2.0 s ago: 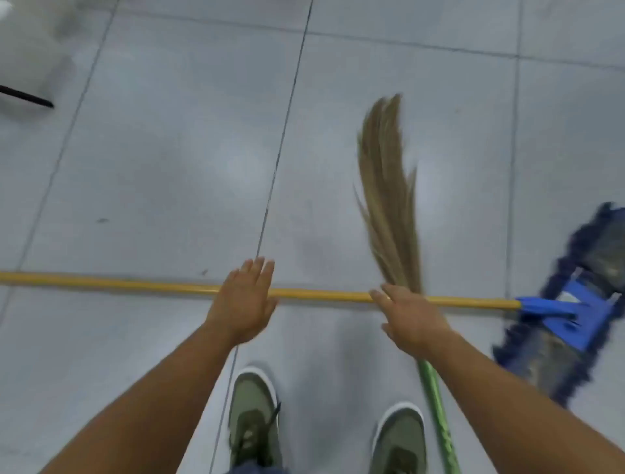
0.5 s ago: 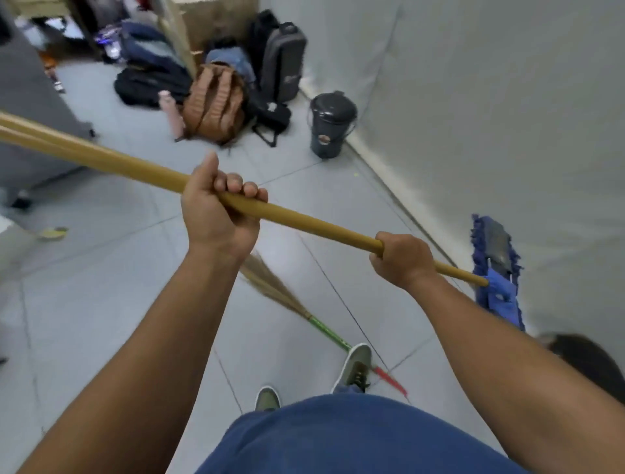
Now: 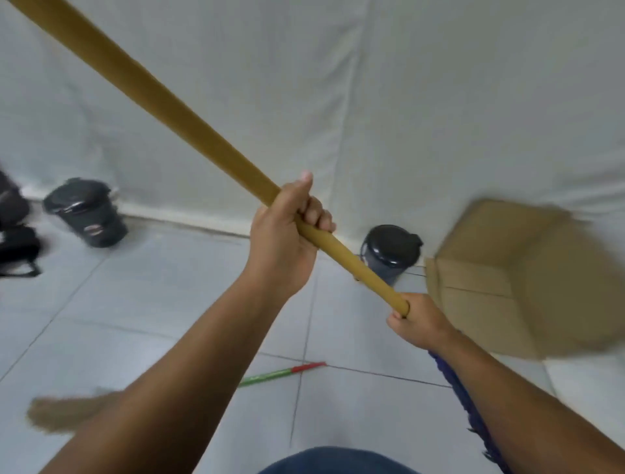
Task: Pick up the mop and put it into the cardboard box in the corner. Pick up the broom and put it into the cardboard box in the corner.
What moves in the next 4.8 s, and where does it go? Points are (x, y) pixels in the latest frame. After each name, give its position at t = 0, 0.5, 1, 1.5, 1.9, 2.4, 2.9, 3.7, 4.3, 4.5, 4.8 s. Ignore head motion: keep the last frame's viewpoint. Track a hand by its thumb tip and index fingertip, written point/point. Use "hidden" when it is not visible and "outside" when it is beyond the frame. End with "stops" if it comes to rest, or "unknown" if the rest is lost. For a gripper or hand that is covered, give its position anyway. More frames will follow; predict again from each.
blue flat mop with yellow handle: (337, 251) outside outside outside outside outside outside outside stops
left hand: (312, 180)/(296, 214) outside outside outside outside outside outside (546, 183)/(534, 169) (399, 299)/(372, 300) (381, 387)/(351, 408) (350, 451)/(310, 473)
right hand: (394, 319)/(397, 320) outside outside outside outside outside outside outside (465, 234)/(455, 211) (410, 266)/(393, 243) (363, 304)/(342, 280)

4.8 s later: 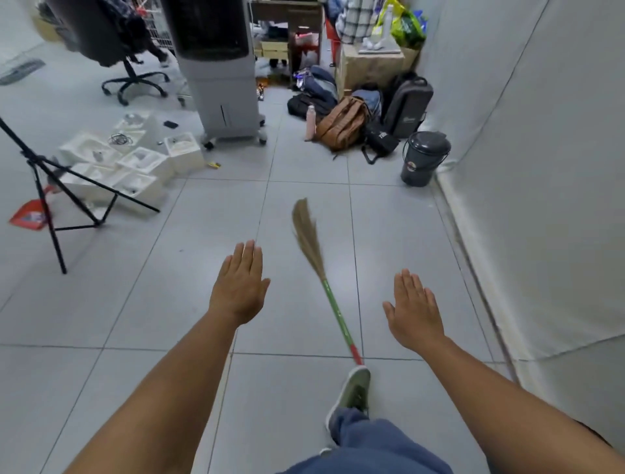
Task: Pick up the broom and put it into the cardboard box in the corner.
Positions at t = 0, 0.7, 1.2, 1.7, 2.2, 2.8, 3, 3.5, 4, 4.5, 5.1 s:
grass broom with green and red handle: (324, 280) (324, 280) (324, 280) (324, 280) (326, 278) (357, 199) (364, 195) (402, 222) (453, 420) outside outside
left hand: (265, 276)/(252, 245) (334, 175)/(338, 156) (384, 187)/(393, 179) (355, 257)/(366, 252) (326, 275)/(328, 271) (357, 194)/(357, 193) (363, 193)/(364, 191) (404, 227)/(412, 226) (467, 392)/(481, 419) outside outside
right hand: (388, 299)/(403, 272) (415, 256)/(432, 244) (416, 257)/(439, 259) (369, 300)/(376, 301) (347, 329)/(349, 325) (391, 263)/(393, 261) (389, 263)/(392, 259) (368, 300)/(363, 315) outside outside outside

